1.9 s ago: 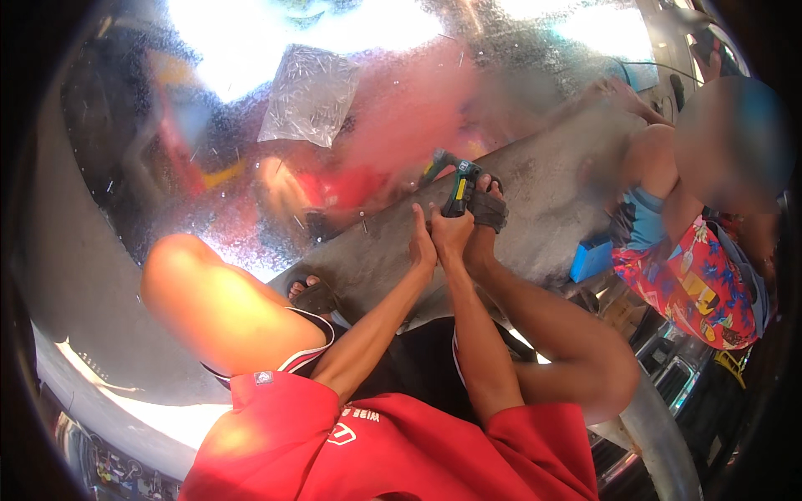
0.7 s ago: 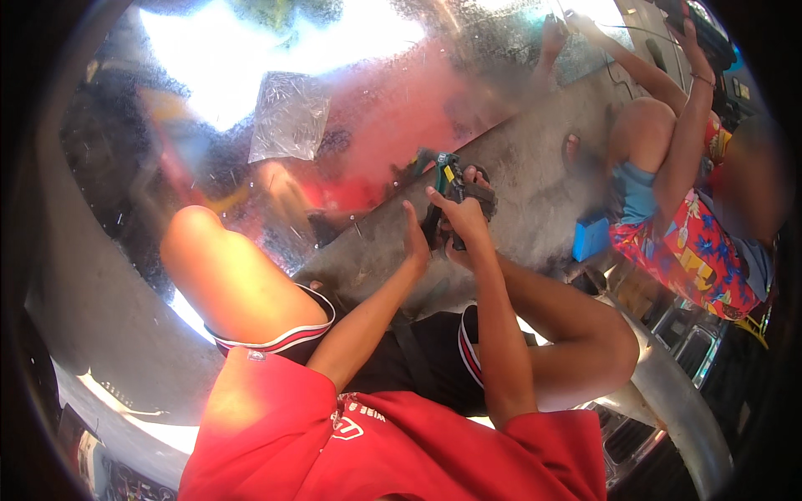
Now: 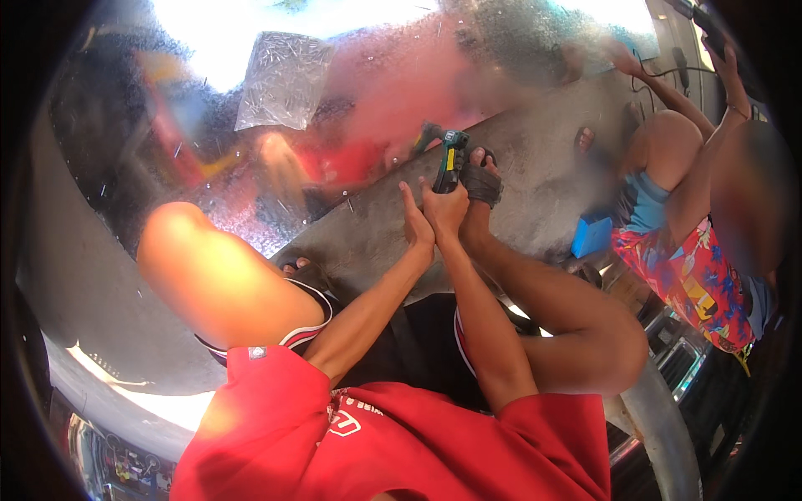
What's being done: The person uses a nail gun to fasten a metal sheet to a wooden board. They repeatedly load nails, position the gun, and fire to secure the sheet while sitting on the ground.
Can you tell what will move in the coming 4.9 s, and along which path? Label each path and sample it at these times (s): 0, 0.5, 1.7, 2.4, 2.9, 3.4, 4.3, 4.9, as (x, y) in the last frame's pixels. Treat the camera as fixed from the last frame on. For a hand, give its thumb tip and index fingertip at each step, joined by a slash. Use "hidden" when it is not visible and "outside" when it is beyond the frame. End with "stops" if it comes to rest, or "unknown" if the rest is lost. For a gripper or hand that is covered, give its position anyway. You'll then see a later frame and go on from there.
green and black hand rivet gun: (449, 170) (449, 170) (253, 89) (191, 83) (231, 42) (261, 58) (292, 80) (302, 88)
left hand: (394, 187)/(431, 197) (397, 183)/(433, 197) (253, 52)/(270, 52) (173, 77)/(182, 58) (237, 12)/(245, 5) outside/(219, 8) outside outside
right hand: (422, 177)/(436, 190) (423, 177)/(435, 194) (349, 93)/(348, 82) (316, 89)/(321, 81) outside/(371, 12) (281, 50)/(285, 26) (341, 44)/(357, 44) (329, 73)/(349, 77)

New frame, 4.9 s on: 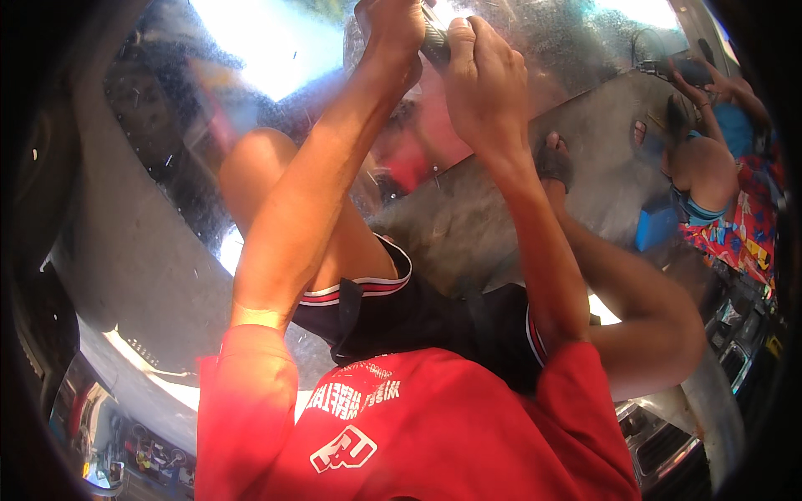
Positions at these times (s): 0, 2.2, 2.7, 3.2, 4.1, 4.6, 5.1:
green and black hand rivet gun: (432, 38) (480, 19) (508, 35) (506, 60) (506, 101) (549, 145) (569, 137)
left hand: outside outside/(486, 22) (489, 62)/(525, 62) (498, 116)/(544, 79) (509, 135)/(511, 106) (544, 159)/(524, 140) (554, 152)/(549, 176)
right hand: (465, 23)/(470, 37) outside outside outside (550, 55)/(547, 53) (551, 128)/(542, 122) (571, 112)/(559, 108)

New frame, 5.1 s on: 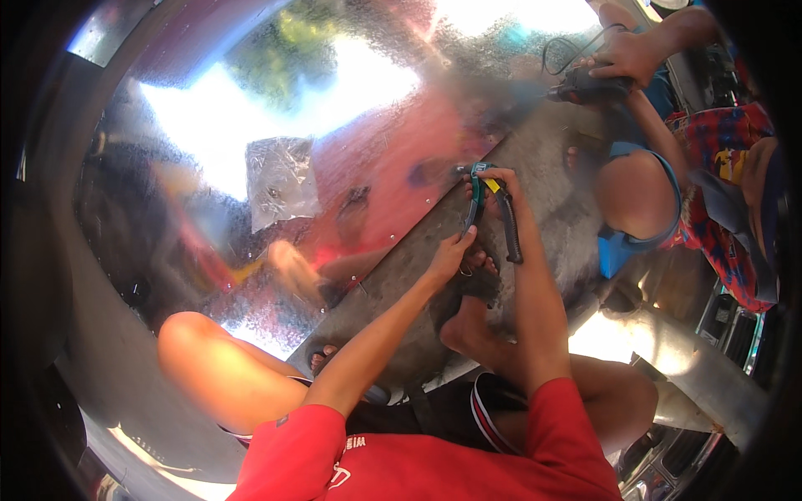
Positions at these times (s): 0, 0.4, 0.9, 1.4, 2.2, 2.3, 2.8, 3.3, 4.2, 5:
green and black hand rivet gun: (489, 200) (486, 196) (481, 196) (478, 198) (440, 160) (444, 160) hidden hidden (474, 206) (466, 202)
left hand: (472, 224)/(477, 248) (467, 221)/(473, 247) (471, 221)/(476, 239) (437, 232)/(441, 239) (371, 191)/(381, 199) (373, 189)/(383, 198) (355, 180)/(360, 185) (371, 155)/(383, 160) (430, 213)/(426, 217) (454, 235)/(434, 224)
right hand: (485, 172)/(473, 171) (476, 164)/(467, 169) (485, 194)/(495, 194) (482, 183)/(490, 173) (431, 161)/(434, 148) (430, 159)/(432, 146) (434, 150)/(436, 140) (460, 170)/(460, 159) (484, 185)/(491, 175) (470, 185)/(481, 181)

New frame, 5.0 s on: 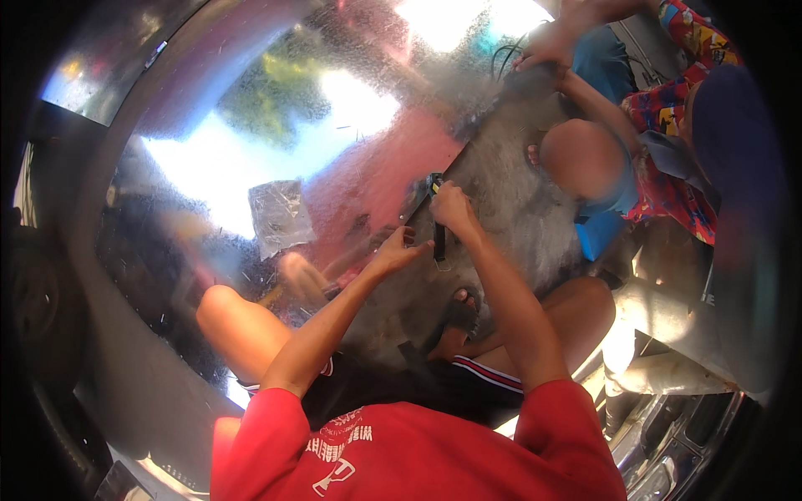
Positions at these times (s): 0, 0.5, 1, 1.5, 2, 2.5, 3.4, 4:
green and black hand rivet gun: (437, 213) (435, 214) (452, 204) (449, 202) (451, 213) (459, 202) (460, 203) (463, 211)
left hand: (428, 242)/(413, 236) (435, 242)/(443, 249) (437, 221)/(460, 248) (434, 223)/(465, 237) (438, 240)/(461, 254) (449, 213)/(467, 222) (435, 230)/(462, 228) (433, 235)/(463, 238)
right hand: (437, 198)/(448, 193) (432, 202)/(443, 199) (437, 205)/(458, 209) (434, 207)/(451, 221) (433, 224)/(445, 233) (436, 201)/(452, 208) (444, 214)/(460, 218) (441, 222)/(457, 230)

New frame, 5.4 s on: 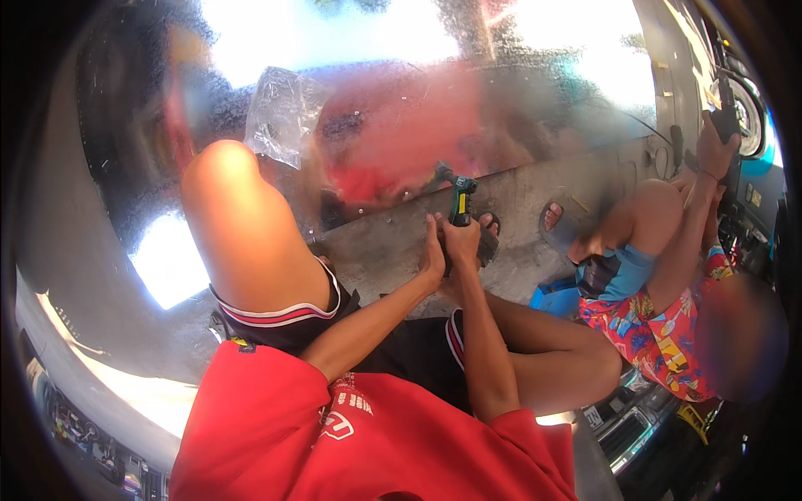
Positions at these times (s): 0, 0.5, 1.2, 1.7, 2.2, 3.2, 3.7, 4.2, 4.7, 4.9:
green and black hand rivet gun: (460, 210) (452, 210) (456, 207) (492, 170) (244, 23) (443, 39) (471, 70) (473, 68) (463, 71) (458, 80)
small silver rivet: hidden hidden hidden hidden hidden (509, 42) (509, 84) (527, 80) (518, 95) (536, 111)
left hand: (422, 216)/(448, 225) (417, 220)/(436, 229) (424, 222)/(456, 230) (517, 135)/(510, 159) outside/(243, 1) (474, 54)/(478, 43) (522, 53)/(488, 65) (524, 45)/(514, 51) (496, 16)/(493, 37) (486, 30)/(499, 42)
right hand: (438, 211)/(448, 224) (433, 214)/(443, 227) (439, 208)/(452, 220) (515, 173)/(503, 161) (293, 135)/(289, 130) (515, 59)/(503, 67) (516, 94)/(487, 96) (532, 94)/(508, 94) (523, 110)/(494, 111) (541, 131)/(511, 128)

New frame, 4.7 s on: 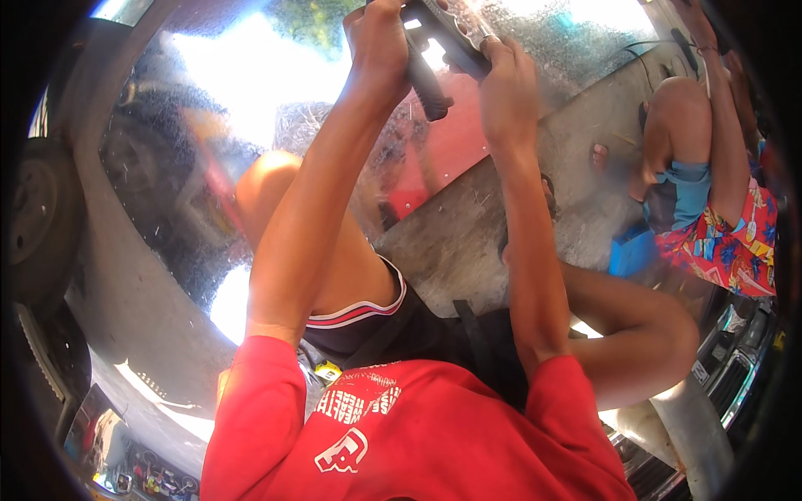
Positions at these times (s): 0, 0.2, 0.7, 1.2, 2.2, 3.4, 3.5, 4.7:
green and black hand rivet gun: (426, 31) (419, 36) (399, 29) (392, 16) (410, 12) (438, 12) (435, 12) (383, 33)
small silver rivet: (486, 31) (501, 31) (452, 135) hidden hidden hidden hidden hidden
left hand: outside outside outside outside outside/(441, 2) (512, 6)/outside (515, 4)/outside outside
right hand: (496, 41)/(477, 57) (513, 44)/(492, 59) (457, 125)/(458, 136) (410, 113)/(469, 10) (407, 88)/(429, 53) (419, 86)/(459, 14) (421, 85)/(459, 17) (447, 47)/(450, 44)

